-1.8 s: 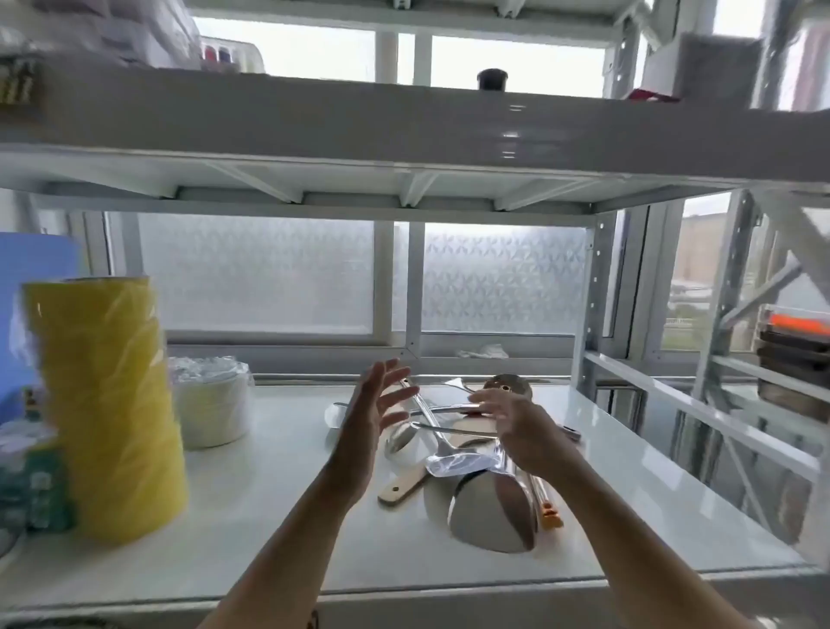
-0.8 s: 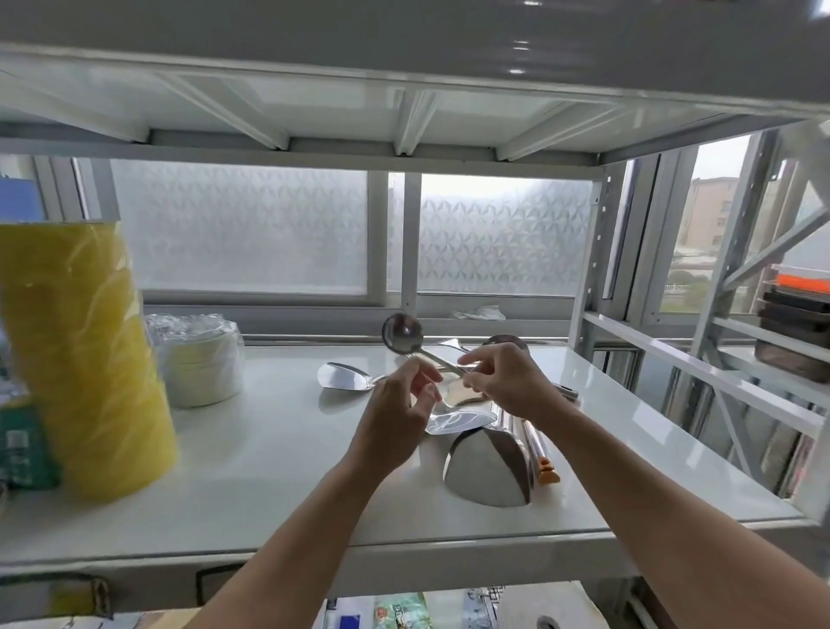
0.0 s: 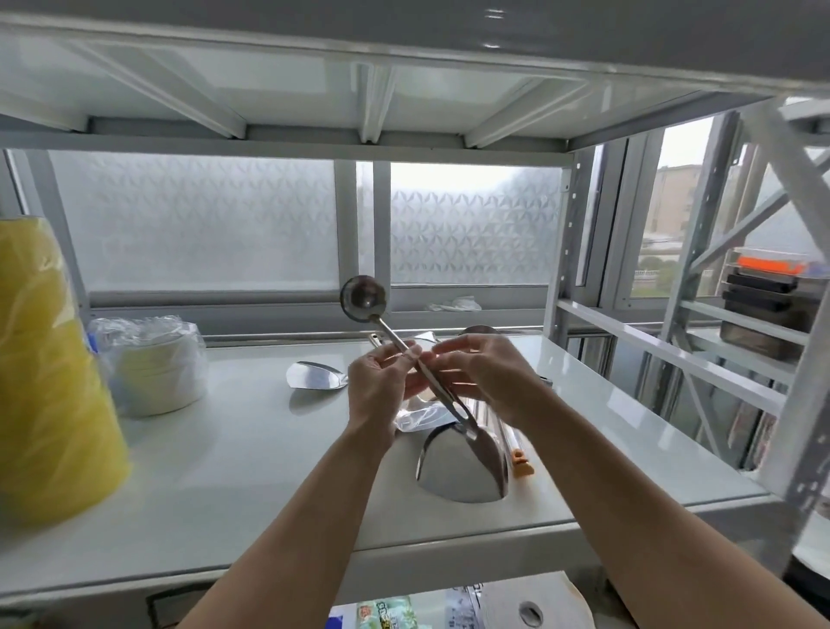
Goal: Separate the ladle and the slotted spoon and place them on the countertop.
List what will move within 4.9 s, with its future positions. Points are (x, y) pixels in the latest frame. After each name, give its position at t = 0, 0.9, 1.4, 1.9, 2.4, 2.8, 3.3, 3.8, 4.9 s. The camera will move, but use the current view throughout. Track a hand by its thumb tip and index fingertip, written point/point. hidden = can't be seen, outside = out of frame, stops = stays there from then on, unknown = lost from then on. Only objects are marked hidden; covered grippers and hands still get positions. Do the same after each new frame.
small steel ladle: (414, 361) (428, 372) (425, 375) (427, 377) (429, 380) (428, 382) (423, 380) (432, 357) (542, 370)
orange-handled ladle: (506, 431) (506, 399) (536, 396) (547, 389) (529, 405) (529, 405) (532, 404) (551, 393) (553, 420)
slotted steel turner: (499, 349) (499, 349) (499, 349) (499, 349) (499, 349) (484, 358) (454, 377) stops
left hand: (418, 349)/(420, 350) (437, 362)/(437, 371) (434, 362)/(435, 371) (436, 363)/(437, 373) (437, 368)/(435, 377) (435, 365)/(436, 376) (428, 365)/(433, 379) (435, 339)/(445, 357) (529, 358)/(536, 382)
right hand: (438, 360)/(436, 352) (489, 397)/(510, 405) (532, 383)/(536, 376) (539, 386)/(545, 391) (558, 372)/(554, 360) (532, 370)/(539, 380) (514, 398)/(529, 395) (540, 390)/(545, 396) (533, 381)/(532, 399)

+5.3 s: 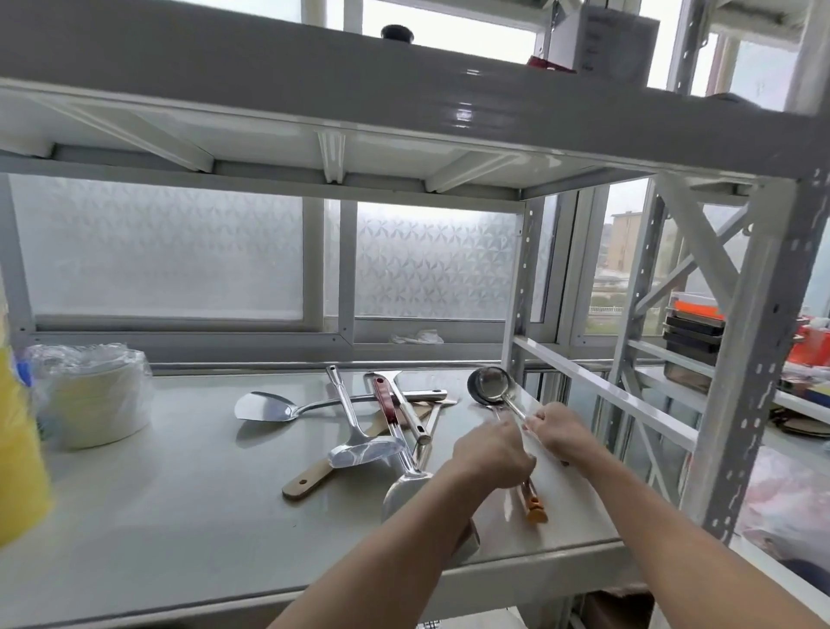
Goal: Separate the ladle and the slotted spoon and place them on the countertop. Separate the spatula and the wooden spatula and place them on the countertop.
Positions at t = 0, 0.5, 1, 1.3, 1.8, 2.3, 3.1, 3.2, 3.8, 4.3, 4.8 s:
small steel ladle: (521, 415) (547, 426) (552, 432) (537, 418) (544, 429) stops
orange-handled ladle: (511, 447) (551, 444) (547, 437) stops
steel spatula: (350, 418) (350, 418) (350, 418) (350, 418) (343, 404) (341, 402) (283, 381) (247, 372) (124, 430) (108, 433) (98, 433)
steel spatula with red label: (403, 454) (403, 454) (403, 454) (403, 454) (403, 454) (403, 454) (403, 454) (403, 454) (403, 454) (388, 442) (337, 390)
left hand: (526, 452)/(505, 427) (580, 464)/(551, 440) (546, 455)/(536, 455) (433, 388)/(451, 393) (344, 423)/(369, 408) (343, 389)/(346, 399) (248, 402)/(188, 424) (221, 404)/(187, 422) (158, 463)/(137, 430) (156, 454)/(134, 435) (151, 458)/(132, 439)
right hand: (529, 419)/(532, 438) (545, 432)/(551, 445) (550, 436)/(555, 443) (521, 417)/(516, 399) (388, 420)/(374, 417) (379, 413)/(371, 415) (412, 337)/(419, 329) (389, 338)/(390, 337) (420, 383)/(399, 382) (383, 406)/(387, 398) (305, 321)/(308, 341)

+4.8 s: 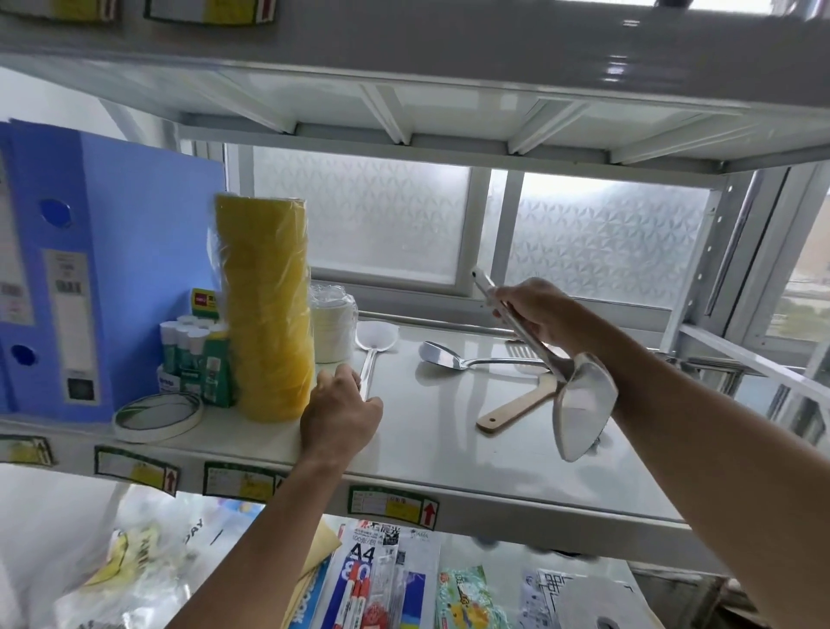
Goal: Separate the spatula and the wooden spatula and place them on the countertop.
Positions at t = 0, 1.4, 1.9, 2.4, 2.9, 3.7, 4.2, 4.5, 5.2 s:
steel spatula with red label: (545, 355) (463, 300) (417, 327) (373, 375) (381, 377) stops
steel spatula: (499, 362) (499, 362) (499, 362) (499, 362) (500, 359) (495, 301) (498, 316) (479, 352) (414, 369)
left hand: (375, 394)/(360, 378) (368, 395)/(355, 373) (357, 393)/(359, 372) (352, 379)/(360, 372) (376, 391)/(365, 371) (382, 387)/(373, 372) (381, 396)/(376, 380) (393, 397)/(382, 377) (391, 398)/(384, 372)
right hand: (491, 295)/(490, 313) (498, 280)/(494, 281) (445, 324)/(435, 321) (391, 406)/(364, 385) (507, 362)/(491, 344) (492, 310)/(496, 316) (475, 323)/(477, 341) (455, 354)/(448, 355) (399, 368)/(396, 365)

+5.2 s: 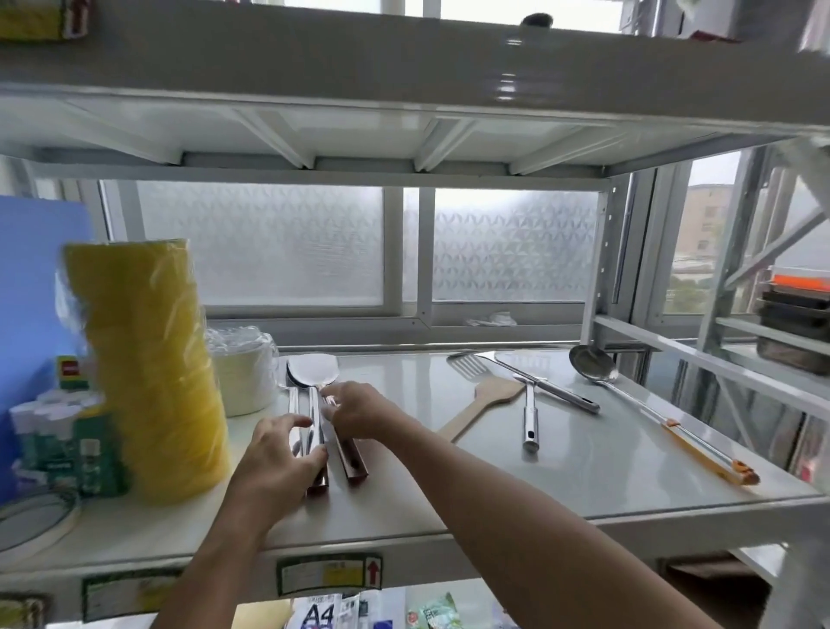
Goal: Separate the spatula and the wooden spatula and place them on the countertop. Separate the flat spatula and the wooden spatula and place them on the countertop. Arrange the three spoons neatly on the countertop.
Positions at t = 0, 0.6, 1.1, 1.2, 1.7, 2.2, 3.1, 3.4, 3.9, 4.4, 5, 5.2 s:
wooden spatula: (473, 410) (473, 410) (473, 410) (463, 409) (432, 402) (446, 406) (431, 404) (418, 402) (342, 395) (332, 398) stops
slotted steel turner: (528, 379) (529, 374) (533, 380) (530, 375) (462, 375) (492, 390) (528, 377) (541, 380) (543, 391) (553, 402) (569, 393) (569, 391)
slotted steel turner: (530, 403) (530, 403) (530, 403) (530, 403) (530, 403) (530, 403) (533, 383) (544, 390) (538, 395) (545, 405) (564, 396) (564, 394)
left hand: (322, 444)/(312, 415) (418, 422)/(423, 405) (468, 432)/(458, 411) (472, 440)/(449, 410) (439, 412)/(418, 395) (460, 419)/(459, 412) (451, 429)/(419, 406) (438, 420)/(416, 399) (369, 402)/(358, 400) (351, 414)/(340, 396) (381, 427)/(368, 409) (329, 414)/(321, 411)
right hand: (330, 406)/(327, 403) (520, 382)/(512, 368) (537, 392)/(537, 382) (534, 389)/(534, 380) (469, 387)/(466, 395) (480, 399)/(477, 403) (548, 402)/(532, 373) (556, 406)/(550, 385) (529, 409)/(532, 383) (464, 421)/(461, 404) (565, 404)/(554, 404) (558, 403)/(554, 392)

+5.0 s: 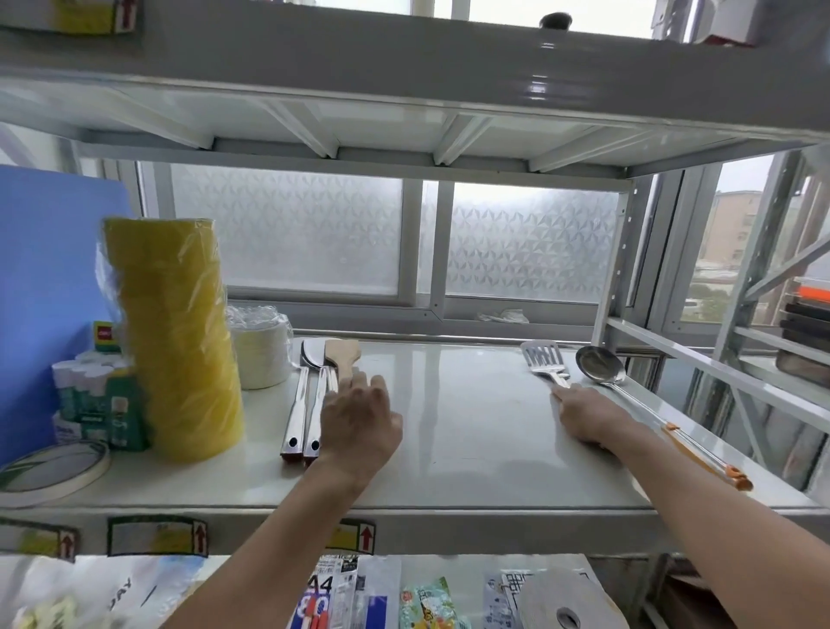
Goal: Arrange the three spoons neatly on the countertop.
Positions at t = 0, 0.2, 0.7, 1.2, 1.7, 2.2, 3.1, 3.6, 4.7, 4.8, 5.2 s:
steel spatula with red label: (318, 402) (318, 402) (318, 402) (327, 393) (350, 391) (358, 392) (363, 392) stops
steel spatula: (333, 386) (333, 386) (333, 386) (332, 394) (355, 393) (362, 395) (364, 396) (370, 400) (414, 395) stops
wooden spatula: (345, 383) (343, 381) (343, 381) (348, 379) (375, 382) (383, 384) (384, 383) (386, 383) (436, 386) stops
left hand: (384, 409)/(373, 390) (336, 392)/(328, 390) (311, 404)/(315, 397) (310, 415)/(318, 394) (312, 410)/(315, 391) (315, 409)/(316, 390) (318, 407)/(317, 386) (314, 379)/(332, 372) (379, 423)/(367, 408) stops
right hand: (567, 401)/(556, 401) (560, 400)/(557, 389) (314, 399)/(317, 379) (317, 413)/(317, 389) (333, 407)/(342, 389) (343, 406)/(352, 389) (347, 408)/(357, 389) (375, 398)/(366, 406) (417, 395)/(416, 382) (417, 393)/(418, 381) (414, 401)/(420, 381)

